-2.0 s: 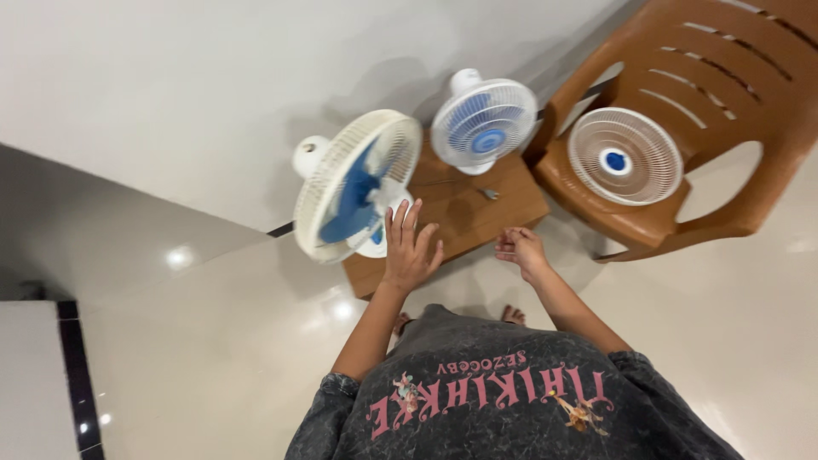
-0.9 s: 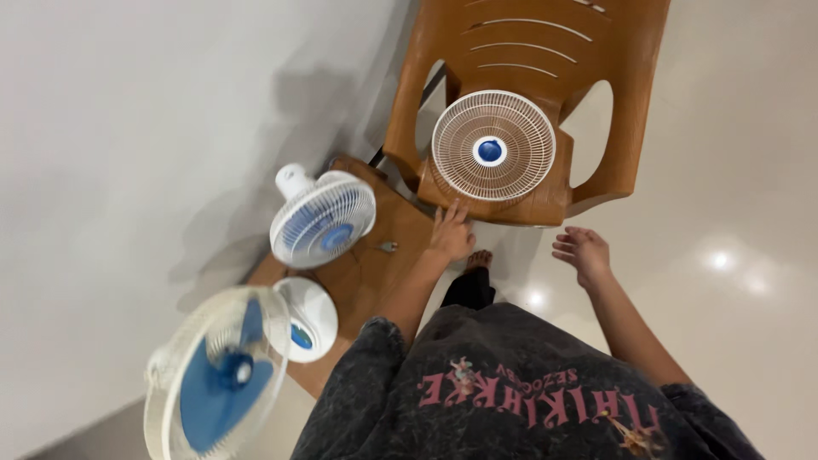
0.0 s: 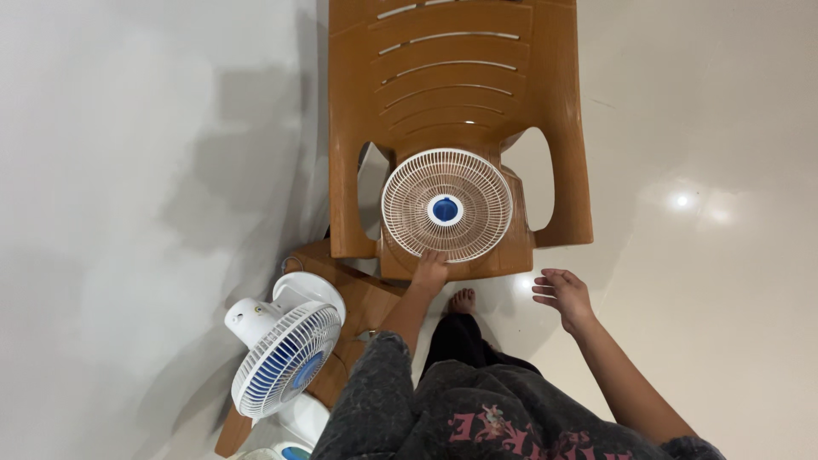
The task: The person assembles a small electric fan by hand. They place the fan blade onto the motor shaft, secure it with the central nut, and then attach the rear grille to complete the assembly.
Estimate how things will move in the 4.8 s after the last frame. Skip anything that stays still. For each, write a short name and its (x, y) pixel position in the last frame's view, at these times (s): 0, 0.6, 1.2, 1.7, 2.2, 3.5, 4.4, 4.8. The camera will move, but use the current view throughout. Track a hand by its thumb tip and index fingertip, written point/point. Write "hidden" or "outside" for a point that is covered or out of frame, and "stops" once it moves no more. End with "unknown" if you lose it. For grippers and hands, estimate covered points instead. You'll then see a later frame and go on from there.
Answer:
white round fan grille with blue center: (446, 206) (447, 230) (402, 285) (349, 333) (338, 397) (279, 456) outside outside
left hand: (444, 269)/(446, 267) (371, 270)/(362, 244) (314, 378)/(309, 355) outside/(284, 444) outside outside outside outside
right hand: (551, 272)/(543, 273) (544, 232)/(540, 228) (480, 269)/(461, 260) (401, 302)/(384, 299) (294, 443)/(298, 438) (232, 448)/(220, 403) (206, 452)/(182, 422) outside/(181, 442)

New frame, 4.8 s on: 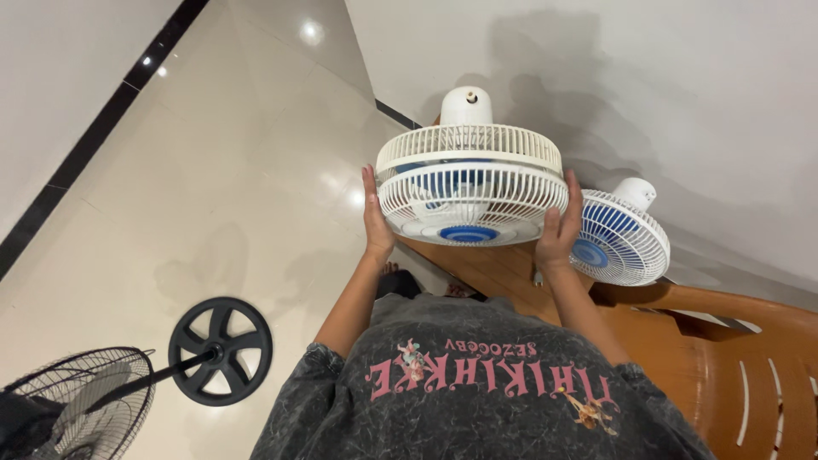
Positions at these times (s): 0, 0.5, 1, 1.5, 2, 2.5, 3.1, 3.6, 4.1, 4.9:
white round fan grille with blue center: (470, 204) (471, 204) (471, 205) (472, 176) (469, 156) (476, 139) (483, 111) (479, 131) (477, 139) (476, 139)
large white table fan with blue blades: (468, 153) (468, 153) (468, 153) (467, 136) (465, 115) (467, 95) (464, 81) (467, 82) (467, 86) (460, 90)
left hand: (370, 193)/(366, 166) (373, 188)/(367, 161) (378, 184)/(366, 159) (385, 140)/(386, 117) (413, 105)/(414, 74) (409, 38)/(416, 19) (390, 25)/(398, 11) (387, 24)/(396, 11) stops
right hand: (552, 207)/(569, 175) (552, 209)/(574, 177) (553, 210)/(572, 182) (547, 151)/(576, 139) (547, 117)/(589, 110) (577, 100)/(574, 132) (600, 94)/(585, 122) (599, 122)/(576, 129) (597, 134)/(573, 138) (598, 129)/(574, 129)

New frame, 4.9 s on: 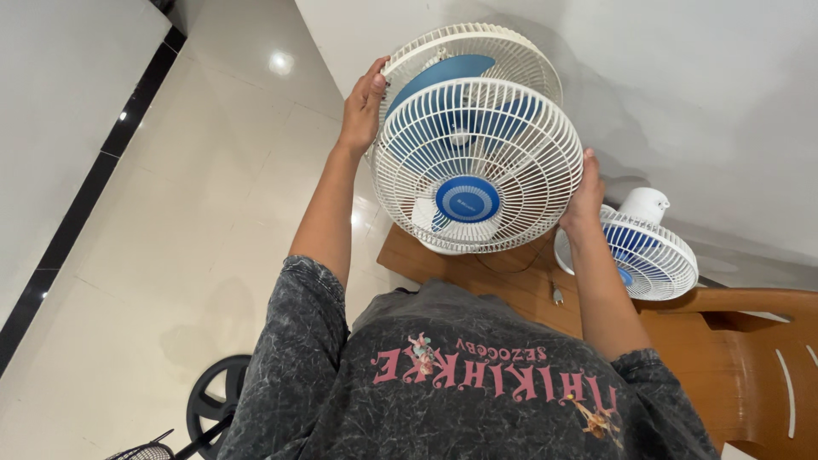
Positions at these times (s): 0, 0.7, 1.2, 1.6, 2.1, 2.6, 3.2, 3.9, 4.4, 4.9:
white round fan grille with blue center: (474, 170) (475, 166) (479, 196) (480, 220) (504, 217) (496, 218) (481, 206) (428, 173) (427, 174) (428, 217)
large white table fan with blue blades: (461, 128) (459, 129) (440, 118) (430, 108) (405, 149) (410, 143) (414, 142) (415, 141) (415, 146) (412, 150)
left hand: (380, 74)/(387, 59) (376, 85)/(383, 69) (354, 68)/(361, 55) (343, 45)/(352, 44) (335, 78)/(342, 83) (341, 76)/(348, 79) (345, 83)/(350, 83) (348, 89)/(352, 86) (348, 96)/(352, 89) (348, 100)/(351, 91)
right hand: (592, 152)/(568, 153) (592, 148)/(564, 143) (595, 175)/(570, 174) (597, 213)/(575, 205) (611, 233)/(591, 218) (602, 228)/(583, 214) (585, 207)/(562, 199) (524, 142)/(506, 148) (525, 140)/(513, 144) (524, 184)/(524, 209)

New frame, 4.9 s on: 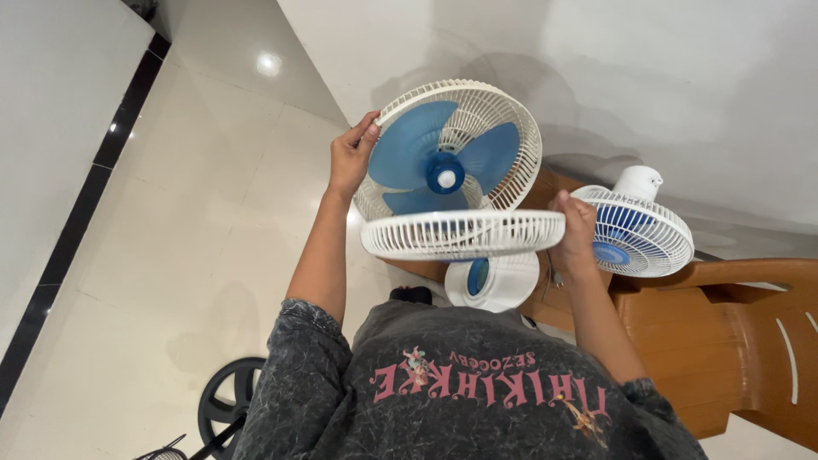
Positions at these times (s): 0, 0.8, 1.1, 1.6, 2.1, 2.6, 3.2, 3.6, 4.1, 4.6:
white round fan grille with blue center: (463, 235) (471, 179) (468, 177) (468, 187) (454, 186) (450, 187) (441, 190) (450, 238) stops
left hand: (377, 125)/(377, 113) (381, 129)/(381, 115) (380, 131)/(381, 117) (383, 140)/(382, 126) (381, 139)/(382, 125) (387, 149)/(375, 118) (388, 161)/(369, 119) (392, 161)/(377, 124) (388, 137)/(382, 115) (389, 139)/(382, 116)
right hand: (561, 197)/(561, 222) (564, 174)/(550, 166) (560, 167)/(544, 163) (564, 136)/(553, 145) (546, 120)/(535, 134) (536, 119)/(532, 134) (527, 109)/(524, 131) (528, 104)/(530, 120) (435, 292)/(421, 268) (529, 162)/(532, 155)

